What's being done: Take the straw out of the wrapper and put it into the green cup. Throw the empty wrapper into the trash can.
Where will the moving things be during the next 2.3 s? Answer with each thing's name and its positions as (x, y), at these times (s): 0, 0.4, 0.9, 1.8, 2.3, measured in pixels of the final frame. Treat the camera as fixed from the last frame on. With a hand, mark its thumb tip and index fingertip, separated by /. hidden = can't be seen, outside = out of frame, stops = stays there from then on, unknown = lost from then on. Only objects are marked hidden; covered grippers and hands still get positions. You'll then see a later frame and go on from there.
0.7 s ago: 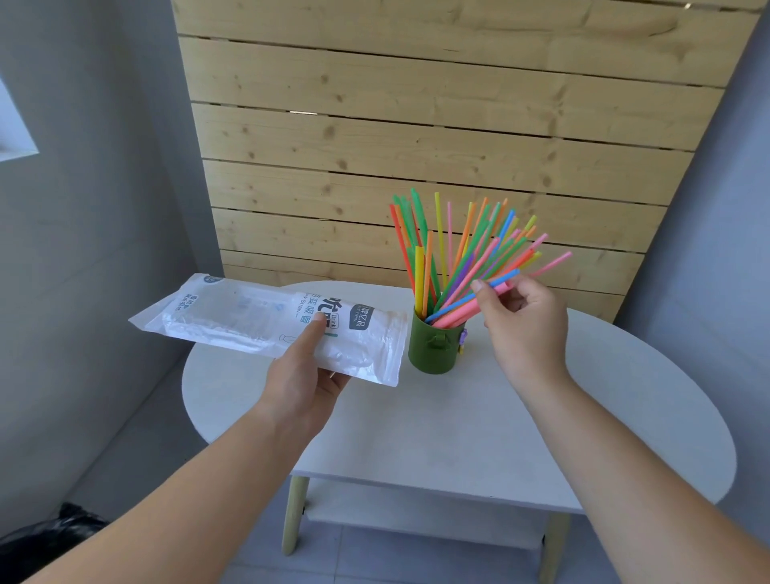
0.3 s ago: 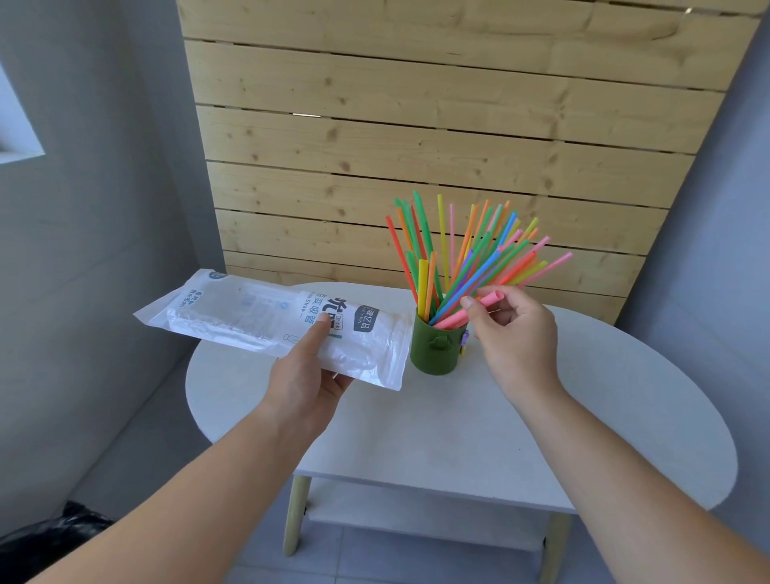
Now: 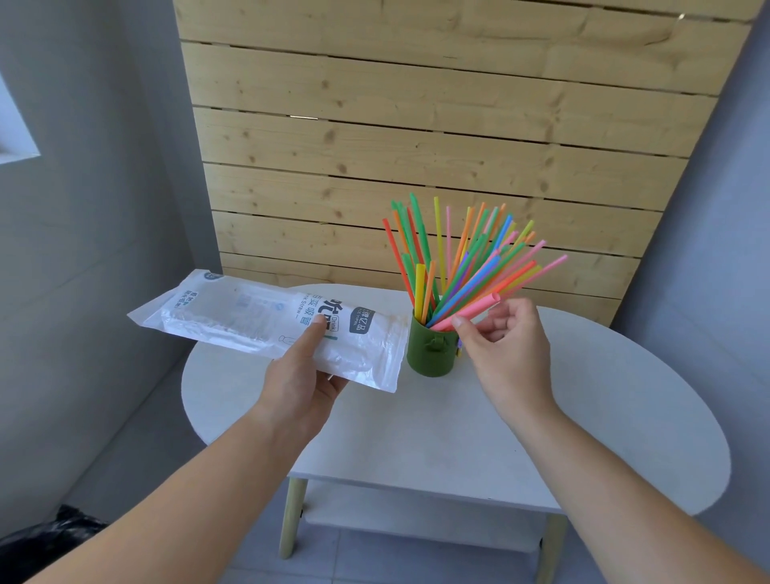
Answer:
white plastic straw wrapper: (277, 324) (293, 329) (271, 351) outside outside
left hand: (331, 319)/(337, 312) (345, 324)/(354, 321) (295, 347)/(307, 346) outside (18, 582)/outside
right hand: (454, 318)/(484, 317) (414, 327)/(400, 350) (378, 354)/(379, 364) (59, 461)/(112, 473) (73, 478)/(116, 503)

